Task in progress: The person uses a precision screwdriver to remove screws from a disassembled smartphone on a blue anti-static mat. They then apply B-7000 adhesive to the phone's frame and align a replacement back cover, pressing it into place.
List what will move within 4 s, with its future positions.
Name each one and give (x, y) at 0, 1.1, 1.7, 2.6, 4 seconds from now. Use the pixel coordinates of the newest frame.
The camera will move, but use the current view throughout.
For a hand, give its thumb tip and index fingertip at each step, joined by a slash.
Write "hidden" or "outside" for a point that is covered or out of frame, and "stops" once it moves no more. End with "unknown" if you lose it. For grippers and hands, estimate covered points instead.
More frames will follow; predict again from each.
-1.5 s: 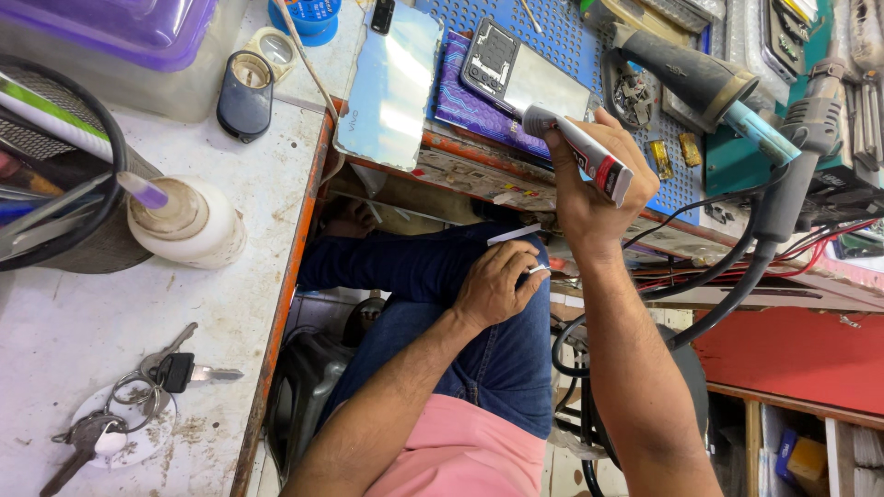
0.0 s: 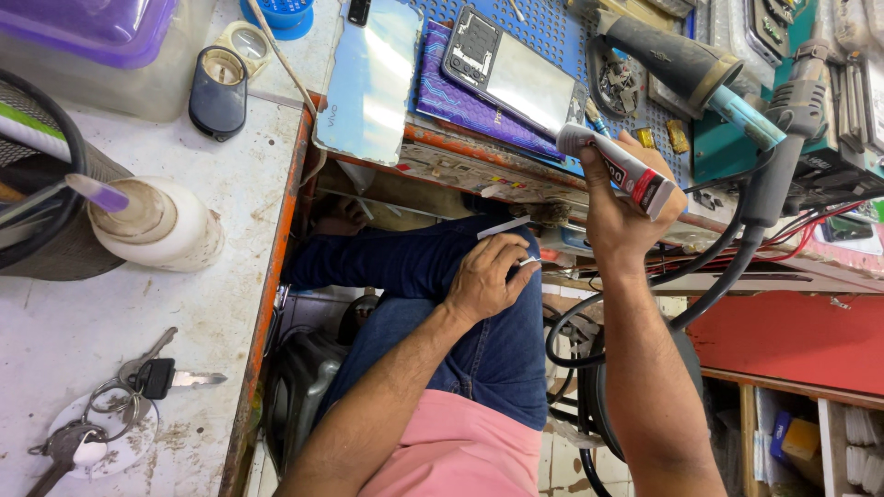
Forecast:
B-7000 adhesive tube: (619, 167) (649, 184) (651, 271) (615, 276) (618, 284)
small white glue cap with pin: (526, 262) (528, 262) (530, 256) (539, 277) (544, 275)
left hand: (568, 249)/(547, 237) (567, 252)/(548, 240) (550, 252)/(544, 237) (545, 282)/(550, 269) (571, 303)/(557, 236)
right hand: (584, 145)/(607, 137) (614, 158)/(635, 153) (637, 251)/(628, 238) (610, 274)/(592, 268) (602, 279)/(601, 274)

